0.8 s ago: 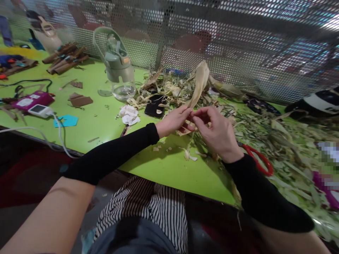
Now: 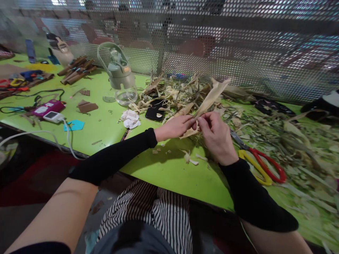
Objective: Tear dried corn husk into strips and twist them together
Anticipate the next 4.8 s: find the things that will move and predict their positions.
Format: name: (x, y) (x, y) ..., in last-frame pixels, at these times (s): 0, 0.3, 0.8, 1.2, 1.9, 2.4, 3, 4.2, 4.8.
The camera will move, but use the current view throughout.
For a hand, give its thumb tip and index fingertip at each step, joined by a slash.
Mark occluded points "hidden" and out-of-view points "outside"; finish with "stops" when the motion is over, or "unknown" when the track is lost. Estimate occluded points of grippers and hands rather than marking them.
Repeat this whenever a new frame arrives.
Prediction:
dried corn husk bundle: (208, 103) (209, 101) (219, 114) (232, 114) (209, 103) (198, 94) (216, 108) (225, 105) (200, 98)
left hand: (197, 119)/(194, 128) (191, 117)/(189, 124) (192, 123)/(193, 127) (216, 132)/(203, 141) (204, 119)/(200, 127) (187, 110)/(193, 116) (194, 117)/(192, 126) (201, 126)/(202, 132) (195, 112)/(195, 118)
right hand: (198, 118)/(201, 123) (197, 117)/(200, 124) (191, 119)/(193, 126) (203, 114)/(186, 121) (203, 117)/(206, 125) (189, 127)/(196, 135) (211, 109)/(214, 123) (199, 117)/(202, 124) (218, 107)/(210, 120)

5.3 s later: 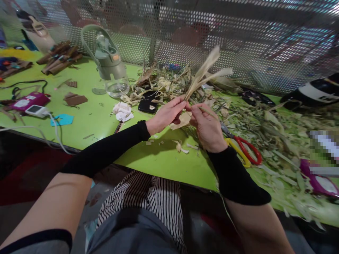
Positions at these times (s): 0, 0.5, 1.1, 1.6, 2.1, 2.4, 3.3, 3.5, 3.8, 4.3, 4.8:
dried corn husk bundle: (197, 82) (195, 113) (213, 95) (205, 89) (205, 91) (209, 99) (189, 98) (188, 99) (182, 97) (186, 125) (180, 132)
left hand: (186, 102)/(185, 108) (188, 115)/(190, 121) (191, 115)/(189, 119) (190, 111)/(184, 114) (188, 113)/(178, 114) (190, 118)/(178, 119) (188, 108)/(185, 116) (188, 113)/(183, 119) (185, 111)/(181, 116) (180, 141)/(186, 142) (178, 147)/(174, 138)
right hand: (191, 102)/(189, 112) (200, 104)/(194, 100) (192, 111)/(187, 111) (192, 106)/(193, 105) (190, 111)/(190, 105) (190, 114)/(187, 114) (192, 115)/(188, 119) (196, 112)/(194, 121) (185, 107)/(193, 116) (179, 134)/(182, 138) (179, 144)/(176, 141)

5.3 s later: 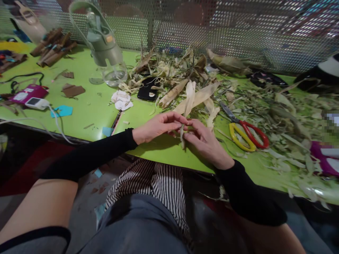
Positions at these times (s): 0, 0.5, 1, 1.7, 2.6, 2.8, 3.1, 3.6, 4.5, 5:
dried corn husk bundle: (187, 109) (187, 110) (186, 112) (180, 124) (181, 124) (182, 124) (183, 120) (183, 124) (186, 128) (185, 126)
left hand: (184, 125)/(185, 124) (185, 121)/(185, 123) (185, 129)/(183, 129) (186, 130)/(182, 129) (187, 126)/(179, 124) (186, 128)/(177, 125) (184, 129)/(180, 126) (179, 127)/(188, 124) (178, 128)/(188, 123) (177, 120)/(175, 122)
right hand: (181, 132)/(182, 128) (183, 129)/(188, 126) (185, 125)/(186, 130) (189, 126)/(189, 123) (184, 127)/(186, 130) (182, 129)/(186, 133) (179, 132)/(183, 125) (181, 127)/(181, 130) (191, 121)/(188, 125) (191, 124)/(195, 129)

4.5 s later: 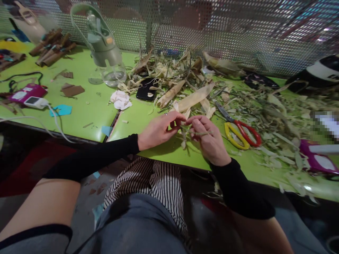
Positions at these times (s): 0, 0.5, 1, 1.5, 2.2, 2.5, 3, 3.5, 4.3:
dried corn husk bundle: (183, 127) (182, 125) (186, 128) (182, 131) (181, 140) (180, 136) (186, 128) (181, 134) (181, 131)
left hand: (176, 127)/(185, 122) (174, 119)/(173, 121) (184, 122)/(179, 129) (182, 114)/(177, 121) (189, 137)/(182, 137) (183, 130)/(177, 130) (182, 124)/(177, 126) (183, 127)/(179, 120) (181, 128)/(178, 130)
right hand: (188, 120)/(185, 124) (188, 123)/(192, 128) (191, 121)/(193, 128) (189, 123)/(189, 128) (179, 127)/(181, 127) (181, 126)/(181, 127) (231, 112)/(225, 116) (182, 127)/(185, 131) (183, 126)/(184, 129)

